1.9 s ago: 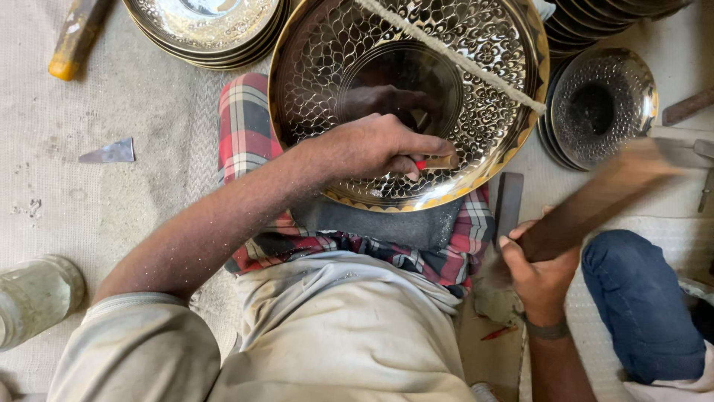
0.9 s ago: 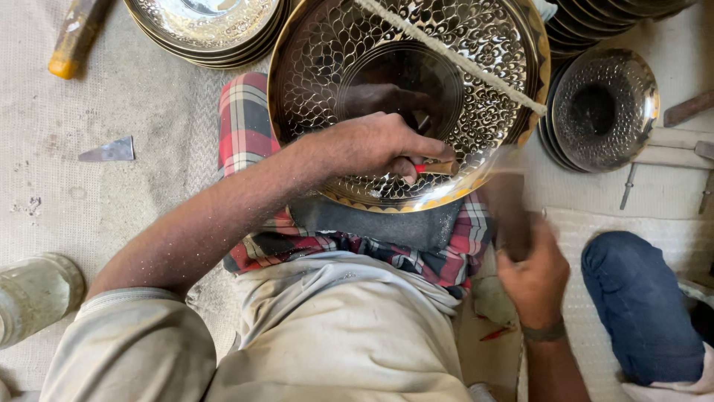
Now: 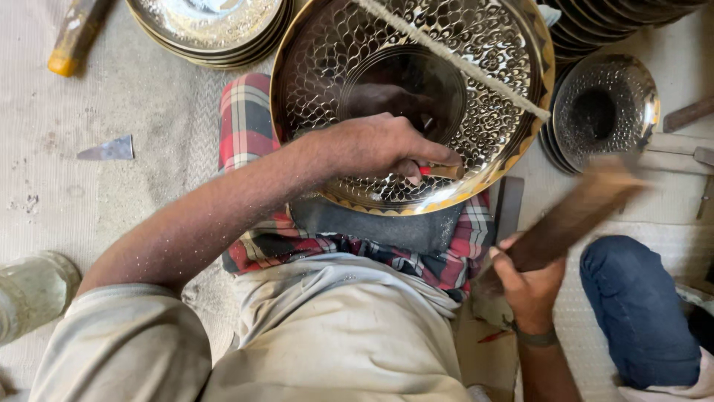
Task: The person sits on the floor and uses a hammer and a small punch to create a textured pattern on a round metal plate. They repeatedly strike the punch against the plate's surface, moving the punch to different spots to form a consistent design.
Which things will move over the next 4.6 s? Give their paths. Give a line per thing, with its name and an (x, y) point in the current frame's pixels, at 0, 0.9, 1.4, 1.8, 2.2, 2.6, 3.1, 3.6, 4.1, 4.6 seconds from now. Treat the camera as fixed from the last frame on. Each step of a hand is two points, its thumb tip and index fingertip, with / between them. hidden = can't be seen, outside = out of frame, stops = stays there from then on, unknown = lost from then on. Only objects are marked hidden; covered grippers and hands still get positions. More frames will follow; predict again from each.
wooden bar mallet: (561, 226) (555, 223) (548, 148) (603, 111) (503, 142) (502, 138) (457, 146) (470, 163) (477, 166) (483, 168)
small punch with red band: (440, 171) (397, 128) (387, 146) (388, 145) (388, 147) (388, 148) (389, 154) stops
left hand: (426, 179)/(465, 160) (410, 151)/(421, 114) (392, 162)/(391, 130) (390, 161)/(389, 128) (392, 162)/(391, 125) (392, 164)/(394, 126) (391, 168)/(394, 136) (391, 169)/(397, 135) stops
right hand: (498, 247)/(531, 226) (487, 251)/(519, 237) (506, 199)/(537, 150) (524, 174)/(554, 115) (523, 184)/(538, 132) (504, 185)/(525, 125) (486, 184)/(495, 135) (486, 185)/(500, 132) (490, 187)/(506, 138) (501, 192)/(522, 139)

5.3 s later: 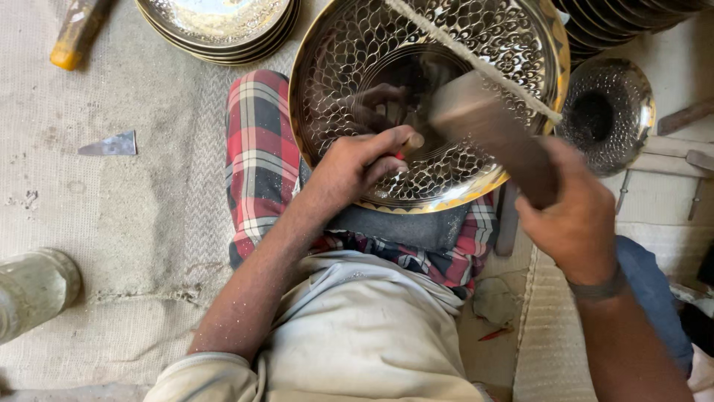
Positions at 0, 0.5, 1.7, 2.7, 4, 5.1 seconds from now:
wooden bar mallet: (513, 151) (512, 140) (619, 151) (508, 189) (524, 191) (587, 162)
small punch with red band: (406, 148) (403, 148) (405, 151) (405, 154) (432, 141) (434, 145)
left hand: (405, 165)/(413, 132) (403, 164)/(415, 132) (403, 170)/(412, 135) (402, 167)/(421, 134) (431, 162)/(436, 122) (433, 161)/(443, 121)
right hand: (516, 183)/(544, 139) (521, 188)/(546, 141) (530, 192)/(556, 153) (518, 213)/(542, 171) (516, 234)/(551, 187) (551, 210)/(592, 159)

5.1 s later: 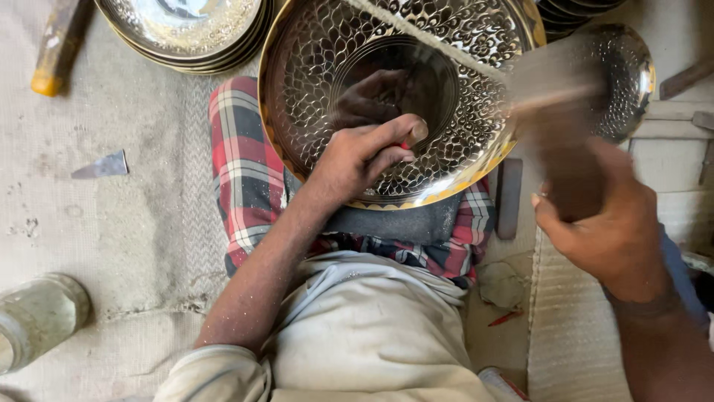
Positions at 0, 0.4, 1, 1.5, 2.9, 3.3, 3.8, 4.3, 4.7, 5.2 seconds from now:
wooden bar mallet: (567, 145) (515, 163) (547, 154) (574, 161) hidden hidden hidden (480, 274) (485, 268) (490, 260)
small punch with red band: (411, 140) (411, 145) (413, 145) (411, 147) (228, 150) (242, 164) (253, 170) (310, 185) (340, 178) (274, 106)
large patterned metal plate with gold rim: (399, 88) (399, 88) (399, 88) (399, 88) (399, 88) (399, 88) (399, 88) (399, 88) (399, 88) (424, 104)
left hand: (411, 156)/(416, 114) (410, 161)/(417, 122) (412, 161)/(423, 121) (410, 165)/(421, 127) (248, 160)/(215, 134) (261, 163)/(238, 131) (269, 176)/(245, 138) (321, 205)/(296, 156) (356, 187)/(339, 148) (295, 112)/(281, 92)
right hand: (534, 196)/(571, 142) (542, 200)/(566, 140) (542, 196)/(574, 149) (529, 206)/(567, 165) (622, 198)/(643, 163) (598, 117)/(610, 75) (557, 128)/(558, 100) (545, 199)/(546, 183) (489, 245)/(493, 237) (483, 170)/(484, 157)

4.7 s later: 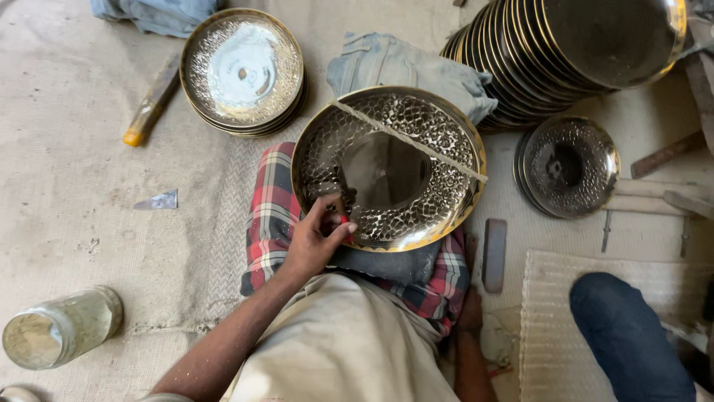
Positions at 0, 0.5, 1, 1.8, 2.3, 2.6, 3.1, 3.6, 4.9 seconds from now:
wooden bar mallet: (464, 315) (469, 309) (475, 303) (462, 235) (455, 173) (443, 209) (451, 221) (456, 234) (457, 225)
small punch with red band: (343, 218) (304, 164) (308, 200) (353, 215) (357, 216) (356, 217) (362, 220) stops
left hand: (354, 225)/(344, 196) (316, 168)/(309, 155) (315, 211)/(310, 192) (358, 226)/(351, 199) (362, 229)/(350, 200) (361, 228)/(354, 200) (366, 231)/(356, 203) stops
right hand: (475, 302)/(480, 296) (451, 223)/(454, 215) (483, 264)/(495, 256) (475, 270)/(492, 223) (452, 225)/(447, 164) (454, 232)/(445, 174) (465, 255)/(455, 195) (466, 258)/(446, 195) (472, 251)/(448, 190)

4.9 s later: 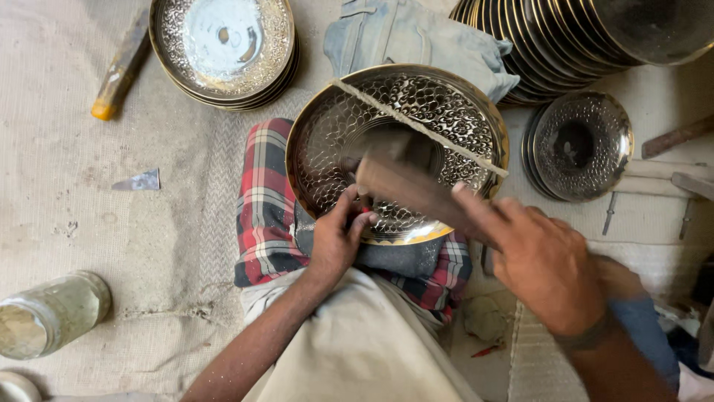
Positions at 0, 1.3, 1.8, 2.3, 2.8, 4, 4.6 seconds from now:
wooden bar mallet: (474, 221) (477, 227) (465, 210) (447, 184) (476, 171) (464, 223) (460, 166)
small punch with red band: (366, 205) (368, 206) (347, 199) (355, 200) (355, 198) (357, 199) (351, 191)
left hand: (369, 216)/(358, 188) (373, 218)/(364, 187) (357, 209)/(345, 183) (361, 212)/(349, 180) (361, 212)/(349, 181) (361, 210)/(353, 178) (358, 203)/(348, 177)
right hand: (489, 248)/(465, 182) (482, 251)/(469, 186) (475, 257)/(487, 191) (466, 221)/(469, 159) (463, 231)/(466, 165) (476, 246)/(457, 186) (451, 233)/(457, 159)

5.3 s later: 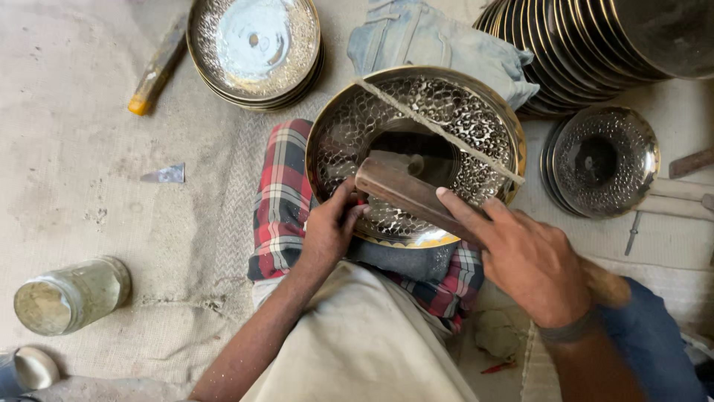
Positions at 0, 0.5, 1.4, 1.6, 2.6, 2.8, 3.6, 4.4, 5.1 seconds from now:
wooden bar mallet: (471, 226) (456, 204) (466, 176) (463, 212) (460, 202) (483, 171) (458, 215) (567, 199) (535, 180)
small punch with red band: (360, 200) (359, 197) (363, 197) (362, 202) (364, 198) (365, 193) (367, 200) (265, 161) (320, 148)
large patterned metal plate with gold rim: (415, 157) (415, 157) (415, 157) (415, 157) (415, 157) (415, 157) (415, 157) (415, 157) (408, 180)
left hand: (364, 210)/(358, 179) (365, 211)/(360, 185) (368, 212)/(360, 183) (368, 210)/(359, 181) (366, 211)/(362, 180) (368, 210)/(362, 178) (372, 210)/(363, 182) (277, 160)/(260, 135) (333, 148)/(323, 135)
right hand: (474, 241)/(456, 178) (477, 239)/(455, 170) (479, 228)/(457, 168) (479, 235)/(455, 177) (476, 233)/(471, 164) (475, 236)/(469, 168) (478, 250)/(455, 178) (508, 226)/(564, 195) (505, 207)/(558, 173)

